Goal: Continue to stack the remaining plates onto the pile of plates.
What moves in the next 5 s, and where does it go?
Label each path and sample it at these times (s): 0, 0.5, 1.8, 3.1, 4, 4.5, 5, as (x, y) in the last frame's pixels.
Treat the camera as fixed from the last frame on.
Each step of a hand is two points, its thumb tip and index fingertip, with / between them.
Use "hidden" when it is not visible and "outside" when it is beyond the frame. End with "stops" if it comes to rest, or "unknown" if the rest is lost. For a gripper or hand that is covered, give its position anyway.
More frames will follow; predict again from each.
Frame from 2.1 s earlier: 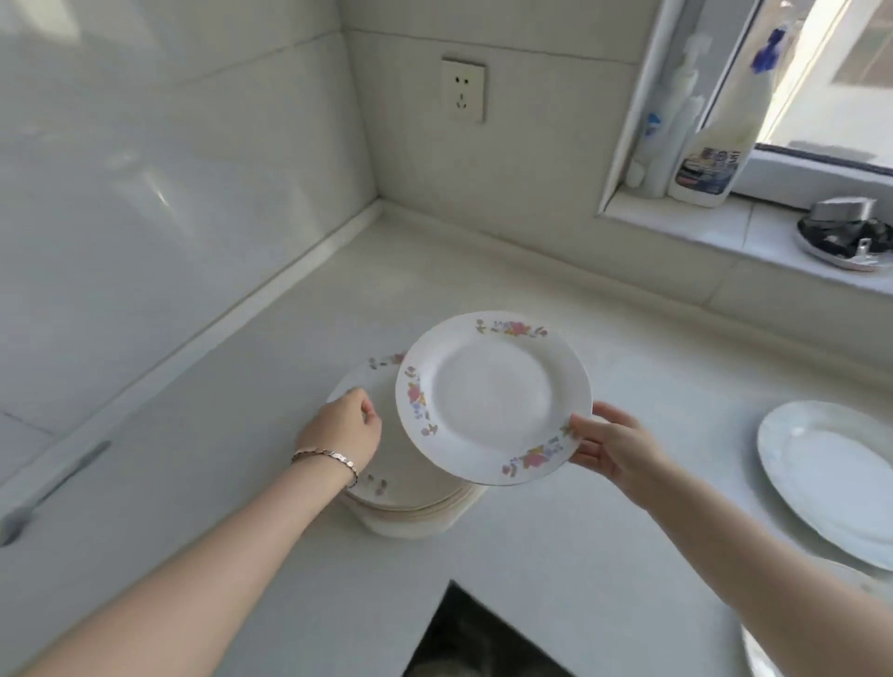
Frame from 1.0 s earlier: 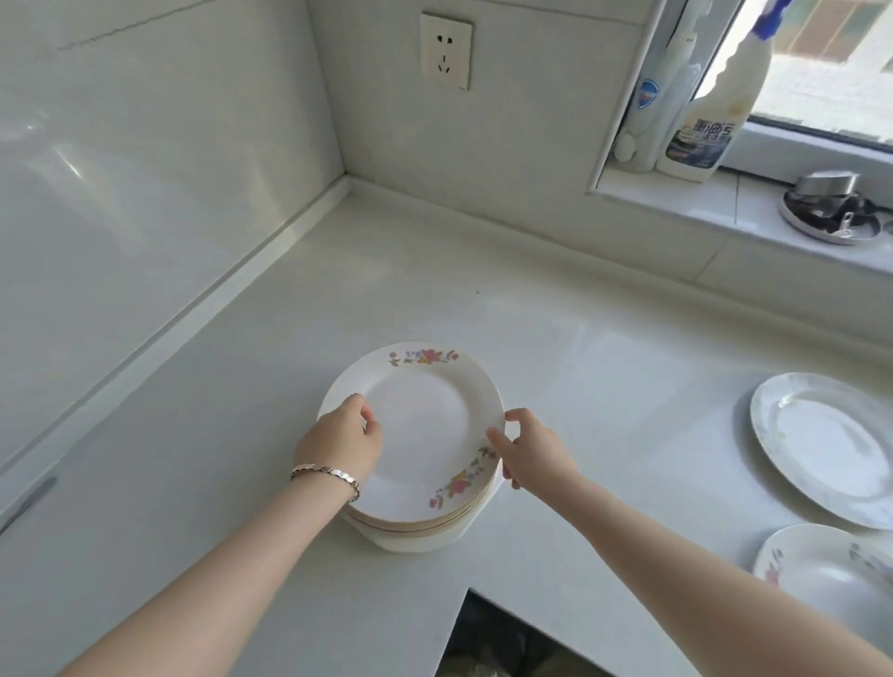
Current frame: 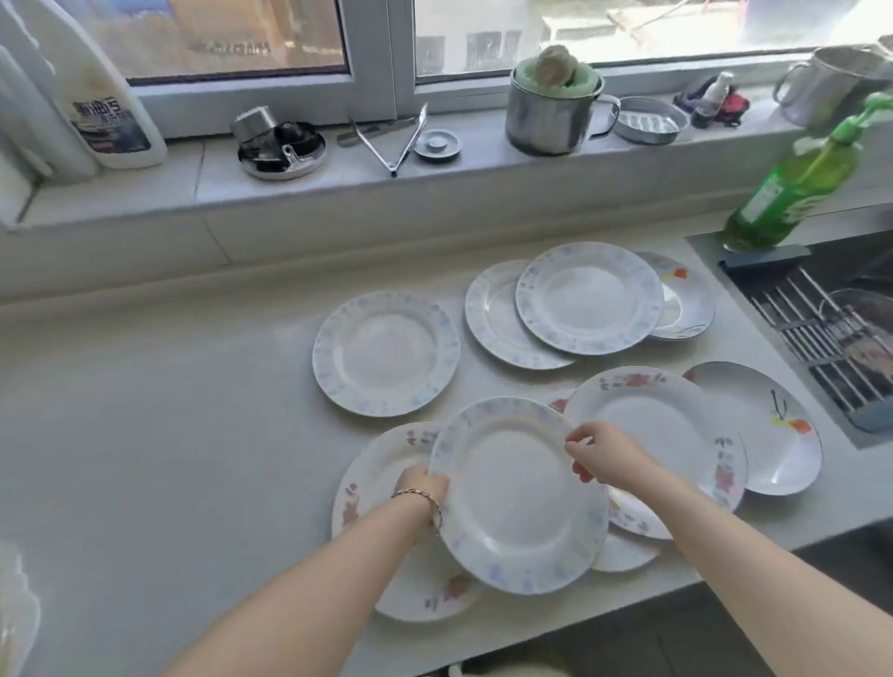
white plate with blue patterned rim: (518, 493) (371, 441) outside outside stops
white plate with pink flowers: (398, 516) (398, 516) (398, 516) (398, 516) (347, 508) outside outside
left hand: (447, 481)/(454, 488) (300, 468)/(298, 482) outside (144, 526)/(176, 522) (66, 581)/(88, 582) outside outside
right hand: (570, 444)/(564, 448) (501, 399)/(496, 404) (25, 571)/(48, 568) (366, 463)/(373, 454) (346, 429)/(356, 431) outside outside

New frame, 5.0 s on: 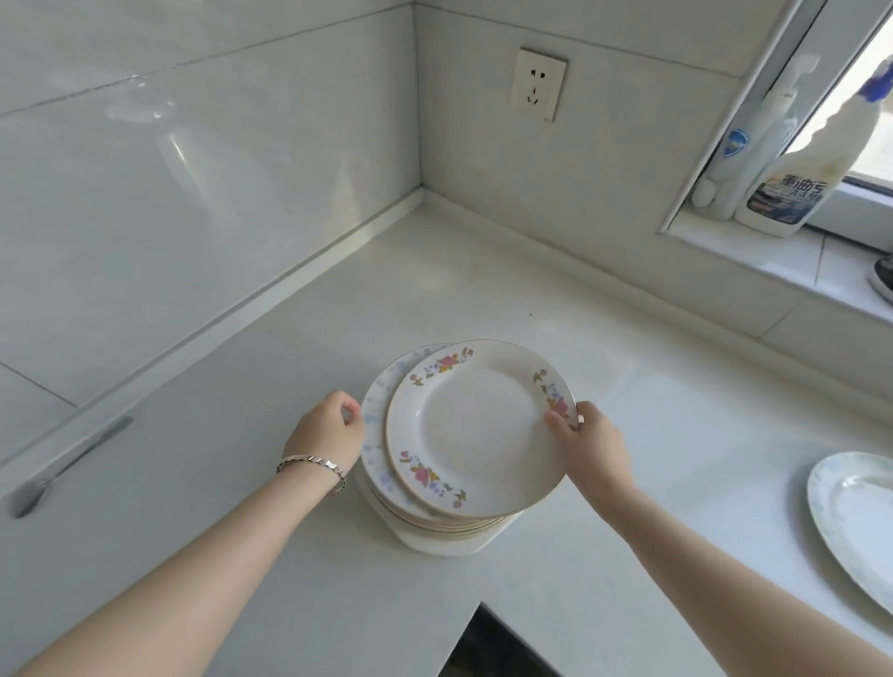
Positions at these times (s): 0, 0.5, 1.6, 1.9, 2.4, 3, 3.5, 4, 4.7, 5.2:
white plate with pink flowers: (481, 427) (449, 430) (389, 423) (389, 423) (389, 423) (389, 423) (389, 423) hidden hidden hidden
white plate with blue patterned rim: (860, 519) (860, 519) (860, 519) (874, 541) (890, 508) (535, 419) (476, 426) (469, 427) outside outside
left hand: (351, 415)/(362, 415) (354, 416)/(364, 416) (773, 515)/(794, 532) (766, 506)/(776, 520) (713, 468)/(722, 481) (374, 414)/(386, 418) (354, 417)/(369, 418) (382, 408)/(395, 406) outside outside
right hand: (554, 411)/(561, 419) (518, 419)/(541, 429) outside outside outside (605, 433)/(601, 422) (554, 436)/(549, 433) (527, 437)/(534, 426) outside outside

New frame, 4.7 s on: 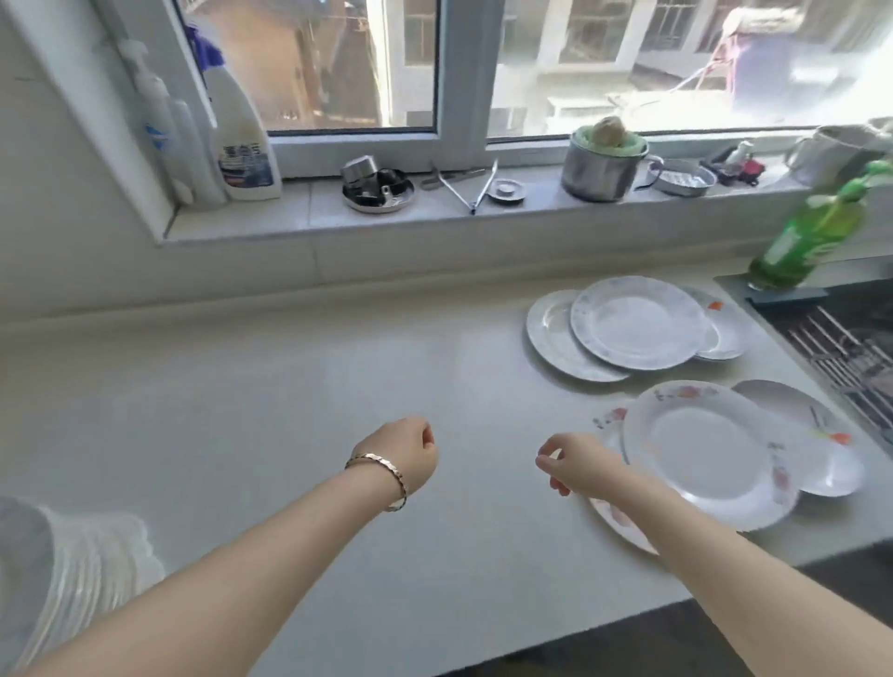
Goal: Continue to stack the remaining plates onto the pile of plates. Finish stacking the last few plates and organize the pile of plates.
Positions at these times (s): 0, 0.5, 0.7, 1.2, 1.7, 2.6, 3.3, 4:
white plate with pink flowers: (709, 452) (709, 452) (703, 456) (680, 417) (394, 400) outside outside outside
left hand: (422, 438)/(430, 445) (570, 411)/(577, 416) (561, 406)/(570, 413) (502, 410)/(518, 413) (226, 484)/(243, 487) outside (40, 547)/(56, 553) (563, 398)/(567, 407)
right hand: (542, 456)/(538, 462) (727, 417)/(754, 403) (719, 412)/(752, 411) (693, 351)/(718, 370) (446, 331)/(453, 366) (58, 487)/(55, 523) (244, 513)/(247, 524) (690, 422)/(695, 411)

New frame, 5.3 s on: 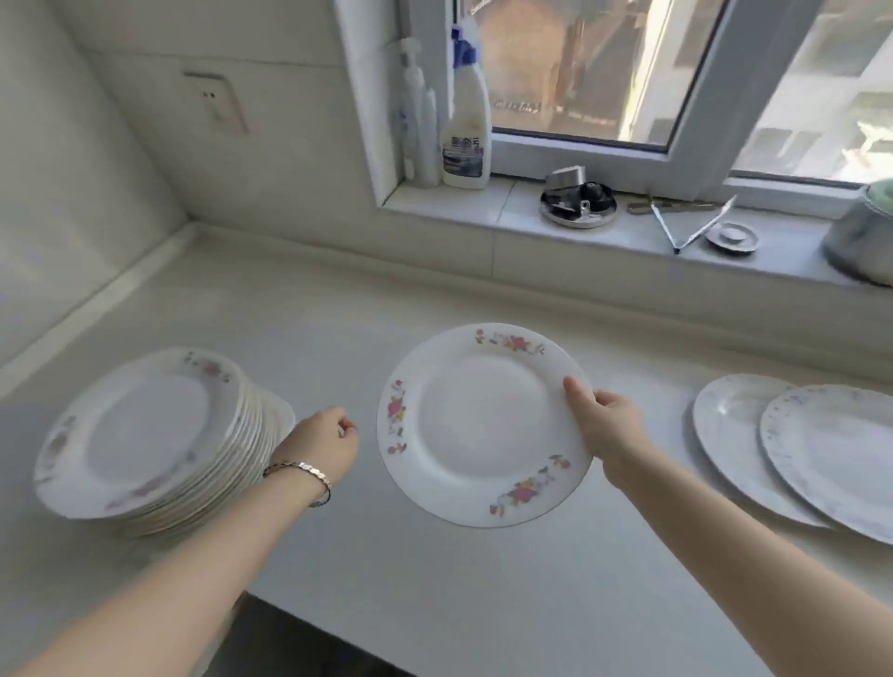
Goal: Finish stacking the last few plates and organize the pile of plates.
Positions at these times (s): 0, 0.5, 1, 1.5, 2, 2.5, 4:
white plate with pink flowers: (487, 424) (215, 403) (173, 422) (147, 426) stops
white plate with blue patterned rim: (841, 458) (841, 458) (841, 458) (841, 458) (841, 458) (841, 458) (308, 354)
left hand: (344, 426)/(352, 441) (70, 418)/(85, 418) (59, 419)/(78, 418) (106, 405)/(118, 406) (425, 407)/(427, 419) (742, 465)/(748, 459) (238, 410)/(228, 404)
right hand: (566, 378)/(559, 411) (284, 352)/(288, 375) (240, 363)/(258, 381) (239, 373)/(268, 399) (564, 469)/(566, 476) (889, 557)/(875, 575) (446, 433)/(449, 435)

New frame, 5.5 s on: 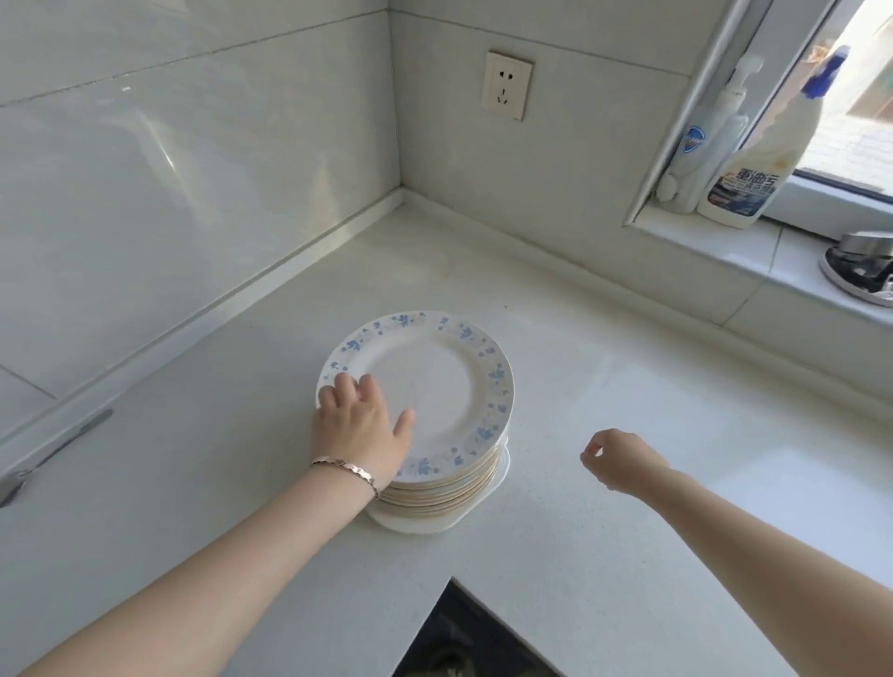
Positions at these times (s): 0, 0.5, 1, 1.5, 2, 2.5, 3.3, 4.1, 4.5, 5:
white plate with blue patterned rim: outside outside outside outside outside (525, 369) (411, 384) stops
left hand: (405, 408)/(365, 392) (772, 511)/(786, 525) outside outside (867, 517)/outside (449, 401)/(455, 390) (329, 421)/(334, 436) (542, 420)/(532, 430) (836, 583)/(788, 573) outside
right hand: (593, 451)/(590, 461) outside/(880, 623) outside outside outside (662, 464)/(652, 465) (582, 440)/(579, 437) (654, 479)/(644, 484) outside outside

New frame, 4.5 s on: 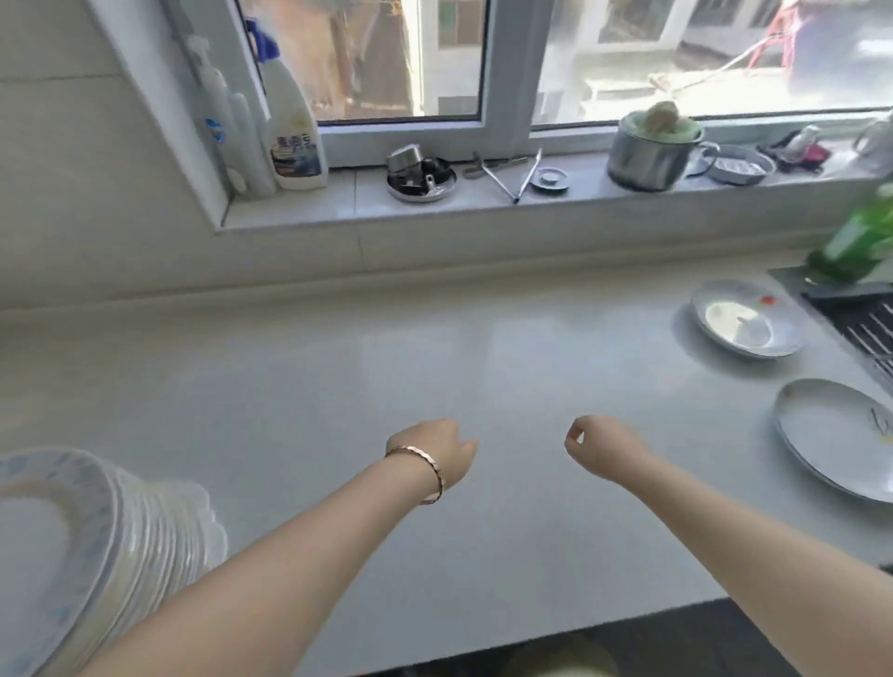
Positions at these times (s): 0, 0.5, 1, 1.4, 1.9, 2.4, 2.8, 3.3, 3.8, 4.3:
dark-rimmed plate with orange flowers: (840, 438) (840, 438) (830, 440) (718, 373) (362, 395) (24, 523) outside outside stops
left hand: (463, 433)/(448, 445) (664, 389)/(663, 405) (648, 389)/(649, 406) (566, 375)/(568, 395) (177, 442)/(191, 468) outside outside (110, 426)/(106, 457) (528, 358)/(532, 370) (614, 339)/(622, 350)
right hand: (577, 436)/(571, 440) outside/(889, 445) outside (778, 342)/(789, 367) (418, 347)/(418, 368) (89, 429)/(107, 451) (55, 471)/(83, 490) (326, 409)/(329, 423) (674, 391)/(666, 402) (778, 342)/(784, 359)

